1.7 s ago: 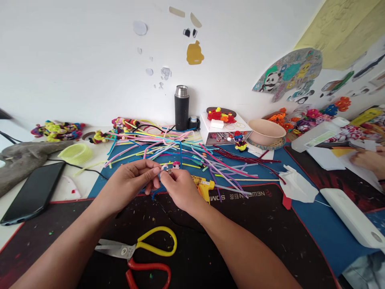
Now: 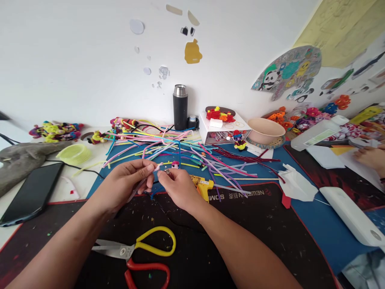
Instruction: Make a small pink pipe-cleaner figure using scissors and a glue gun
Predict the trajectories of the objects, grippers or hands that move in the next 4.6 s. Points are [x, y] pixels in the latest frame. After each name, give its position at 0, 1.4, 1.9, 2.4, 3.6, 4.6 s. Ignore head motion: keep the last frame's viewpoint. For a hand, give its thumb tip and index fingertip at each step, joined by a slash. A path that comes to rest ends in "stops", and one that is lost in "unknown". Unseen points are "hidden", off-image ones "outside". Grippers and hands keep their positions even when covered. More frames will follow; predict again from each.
pink lighter: [167, 171] [170, 167] [170, 164] hidden [168, 167] [142, 208]
long pale pink pipe cleaner: [137, 189] [129, 188] [132, 191] [142, 178] [131, 189] [141, 161]
left hand: [160, 166]/[155, 176] [148, 166]/[149, 168] [157, 162]/[151, 161] [158, 165]/[155, 163] [159, 164]/[149, 175] [152, 161]/[145, 168]
right hand: [157, 172]/[169, 185] [156, 165]/[170, 179] [160, 162]/[168, 176] unknown

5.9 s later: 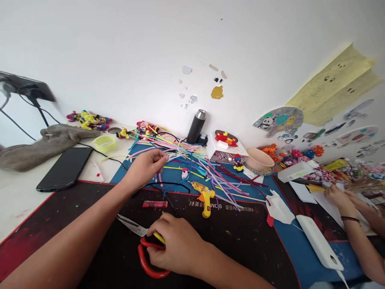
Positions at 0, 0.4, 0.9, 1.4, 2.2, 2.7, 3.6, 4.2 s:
scissors with red and yellow handles: [147, 237] [142, 253] [143, 260] [191, 217] [184, 199] [182, 195] stops
left hand: [173, 157]/[166, 163] [171, 157]/[166, 162] [165, 153]/[161, 158] [161, 148]/[156, 152] [168, 161]/[165, 163] [171, 168]/[167, 170] [171, 172]/[168, 173] [171, 174]/[167, 176]
right hand: [147, 252]/[147, 236] [139, 276]/[141, 240] [145, 282]/[138, 257] [200, 205]/[178, 213] [180, 189]/[169, 196] [172, 187]/[168, 194] [173, 186]/[169, 194] [177, 184]/[170, 194]

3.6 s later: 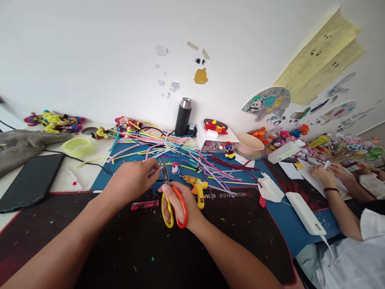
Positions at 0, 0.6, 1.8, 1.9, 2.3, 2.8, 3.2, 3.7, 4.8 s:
scissors with red and yellow handles: [170, 193] [170, 193] [170, 194] [173, 192] [148, 253] [128, 248] [130, 242] stops
tiny pale pink pipe-cleaner snippet: hidden hidden hidden hidden hidden hidden [147, 186] [177, 166] [174, 163]
left hand: [158, 170]/[156, 171] [159, 172]/[155, 174] [156, 168]/[154, 170] [154, 163]/[152, 165] [155, 161]/[154, 161] [165, 165]/[167, 166] [169, 161]/[167, 164] [169, 167]/[164, 163] [174, 170]/[167, 172]
right hand: [159, 185]/[158, 193] [163, 183]/[159, 193] [161, 187]/[160, 195] [164, 185]/[162, 193] [140, 267]/[146, 258] [123, 254]/[131, 250] [148, 186]/[143, 192] [179, 163]/[174, 168] [176, 161]/[173, 166]

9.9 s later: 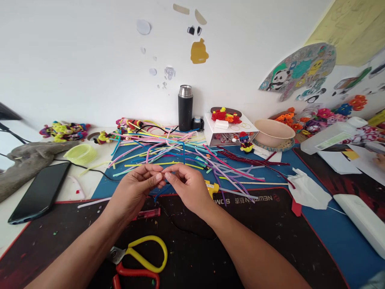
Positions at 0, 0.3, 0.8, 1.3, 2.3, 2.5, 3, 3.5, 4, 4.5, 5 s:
left hand: [165, 175]/[161, 169] [165, 175]/[161, 170] [167, 176]/[161, 172] [168, 175]/[162, 173] [165, 174]/[164, 178] [165, 175]/[164, 179] [165, 175]/[162, 184] [166, 175]/[162, 183] [163, 175]/[162, 180] [165, 175]/[164, 179] [166, 176]/[163, 182]

